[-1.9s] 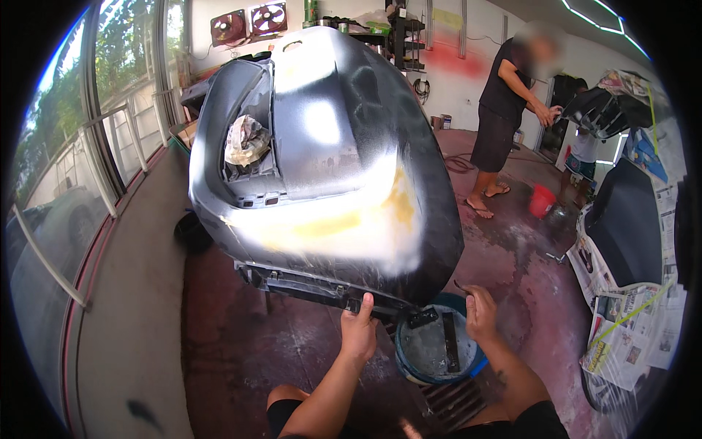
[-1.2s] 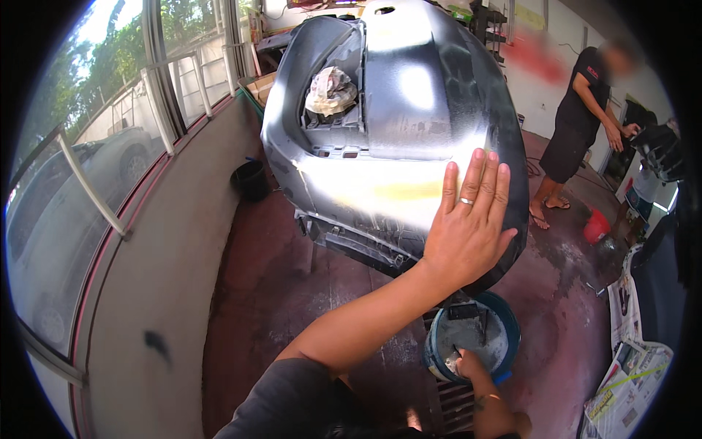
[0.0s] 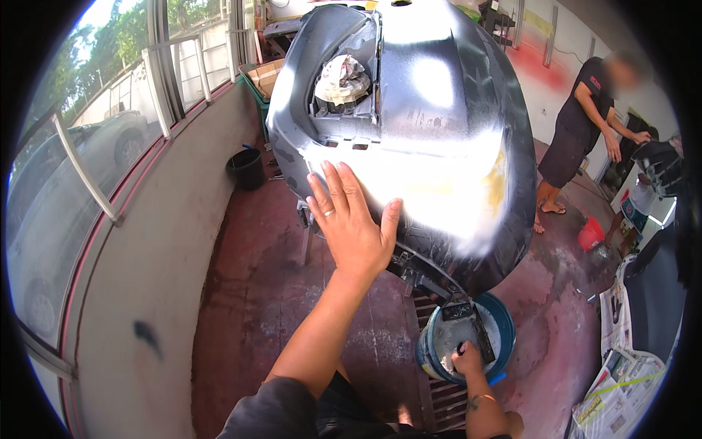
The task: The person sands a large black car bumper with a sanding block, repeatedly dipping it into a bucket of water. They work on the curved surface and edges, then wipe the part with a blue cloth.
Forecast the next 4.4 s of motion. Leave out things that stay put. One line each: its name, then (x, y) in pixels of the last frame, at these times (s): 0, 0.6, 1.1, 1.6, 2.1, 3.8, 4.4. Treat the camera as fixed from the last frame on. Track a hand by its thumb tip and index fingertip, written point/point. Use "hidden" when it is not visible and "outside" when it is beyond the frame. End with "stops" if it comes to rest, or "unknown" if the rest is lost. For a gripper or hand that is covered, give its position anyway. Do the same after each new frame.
yellow sanding block with black sandpaper: (461, 348) (458, 359) hidden hidden hidden (480, 332) (485, 333)
left hand: (398, 202)/(344, 167) (393, 205)/(341, 173) (430, 355)/(432, 336) (422, 324)/(421, 303) (424, 324)/(425, 304) stops
right hand: (457, 356)/(465, 350) (455, 360)/(458, 351) (491, 328)/(493, 321) (433, 354)/(432, 355) (446, 357)/(444, 358) (488, 337)/(488, 323) (487, 349)/(487, 340)

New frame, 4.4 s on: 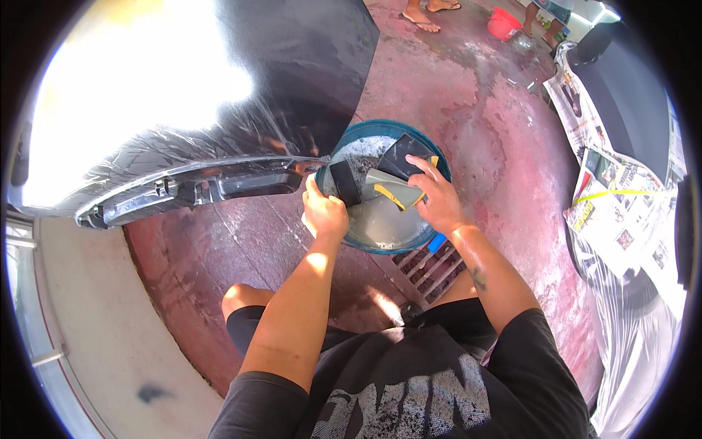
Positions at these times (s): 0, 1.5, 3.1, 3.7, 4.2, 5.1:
yellow sanding block with black sandpaper: (404, 176) (392, 197) (405, 186) (404, 185) (417, 149) (410, 198)
left hand: (329, 197)/(317, 174) (369, 198)/(385, 180) (166, 203)/(180, 166) (149, 207)/(169, 173) (153, 199)/(176, 168) (169, 197)/(188, 164)
right hand: (418, 194)/(412, 185) (409, 194)/(397, 181) (408, 201)/(409, 195) (407, 178)/(403, 171) (424, 160)/(438, 154) (405, 190)/(399, 185)

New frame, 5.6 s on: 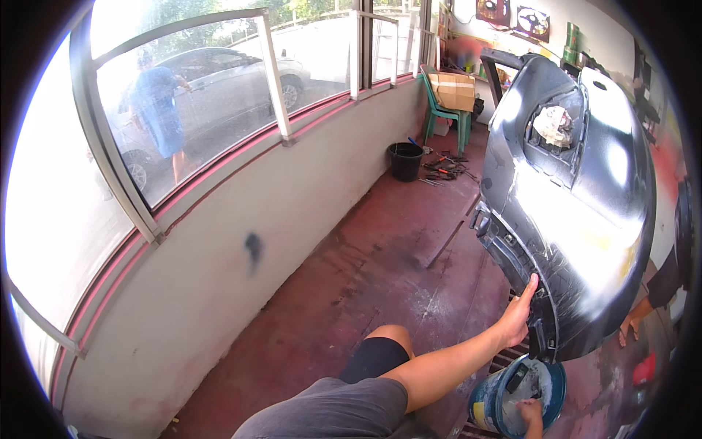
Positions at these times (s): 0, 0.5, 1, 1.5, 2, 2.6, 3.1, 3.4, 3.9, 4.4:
yellow sanding block with black sandpaper: (514, 406) (515, 399) (579, 319) (569, 339) (576, 321) (569, 336) (543, 379) (530, 396) (534, 389) (540, 405)
right hand: (511, 401)/(516, 399) (537, 393)/(527, 392) (553, 351)/(564, 327) (540, 356)/(552, 329) (546, 338)/(564, 309) (547, 358)/(557, 336) (498, 415)/(501, 406) (526, 396)/(531, 387) (532, 392)/(536, 390) (530, 407)/(535, 405)

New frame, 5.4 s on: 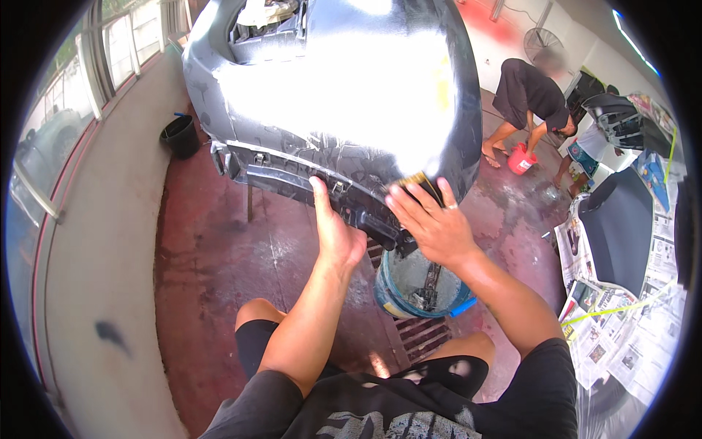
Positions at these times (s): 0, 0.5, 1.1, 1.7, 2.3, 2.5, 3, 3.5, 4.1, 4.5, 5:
yellow sanding block with black sandpaper: (417, 189) (427, 197) (372, 137) (423, 186) (420, 285) (430, 276) (469, 241) (402, 179) (430, 186) (437, 266) (443, 260)
left hand: (310, 179)/(352, 168) (313, 181)/(351, 164) (308, 179)/(344, 162) (311, 179)/(349, 163) (312, 179)/(349, 169) (309, 177)/(343, 167) (315, 179)/(352, 169) (317, 180)/(358, 165) (309, 194)/(343, 171) (321, 186)/(359, 174) (235, 163)/(287, 140)
right hand: (414, 223)/(397, 198) (403, 230)/(389, 197) (368, 190)/(355, 152) (419, 216)/(401, 192) (421, 281)/(420, 278) (422, 299)/(422, 294) (466, 250)/(474, 244) (409, 203)/(381, 183) (431, 220)/(411, 193) (444, 260)/(446, 250) (414, 271)/(414, 257)

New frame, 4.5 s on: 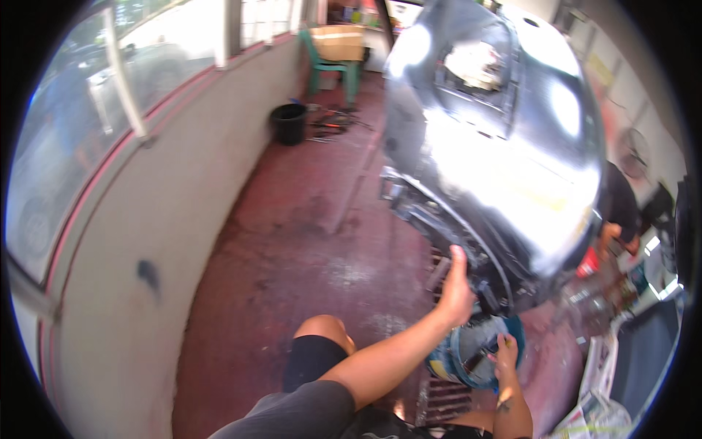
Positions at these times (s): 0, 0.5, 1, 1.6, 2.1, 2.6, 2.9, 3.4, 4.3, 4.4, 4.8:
yellow sanding block with black sandpaper: (494, 345) (502, 342) (510, 339) (511, 209) (498, 211) (542, 246) (494, 200) (503, 226) (479, 203) stops
left hand: (456, 248)/(482, 246) (395, 193)/(442, 193) (404, 196)/(433, 188) (407, 199)/(431, 191) (409, 199)/(434, 187) (408, 201)/(434, 190) (409, 201)/(435, 189) (410, 203)/(435, 191) (414, 202)/(436, 190) stops
right hand: (502, 342)/(506, 333) (469, 341)/(474, 329) (521, 339)/(525, 344) (513, 253)/(498, 223) (489, 254)/(484, 218) (517, 272)/(515, 240) (488, 246)/(482, 211) (494, 262)/(483, 229) (476, 239)/(459, 207) (477, 235)/(459, 203) (476, 230)/(461, 196)

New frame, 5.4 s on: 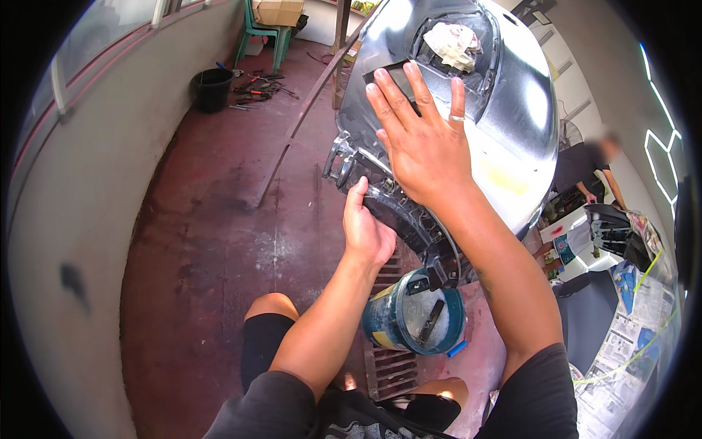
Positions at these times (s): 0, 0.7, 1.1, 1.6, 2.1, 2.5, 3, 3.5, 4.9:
yellow sanding block with black sandpaper: (395, 86) (416, 119) (418, 113) (372, 81) (372, 112) (375, 125) (420, 162) (437, 172) (394, 95)
right hand: (391, 143)/(378, 100) (404, 158)/(397, 118) (408, 151)/(400, 110) (376, 144)/(362, 102) (376, 176)/(359, 134) (378, 182)/(365, 142) (410, 198)/(401, 161) (428, 208)/(419, 174) (396, 151)/(385, 113)

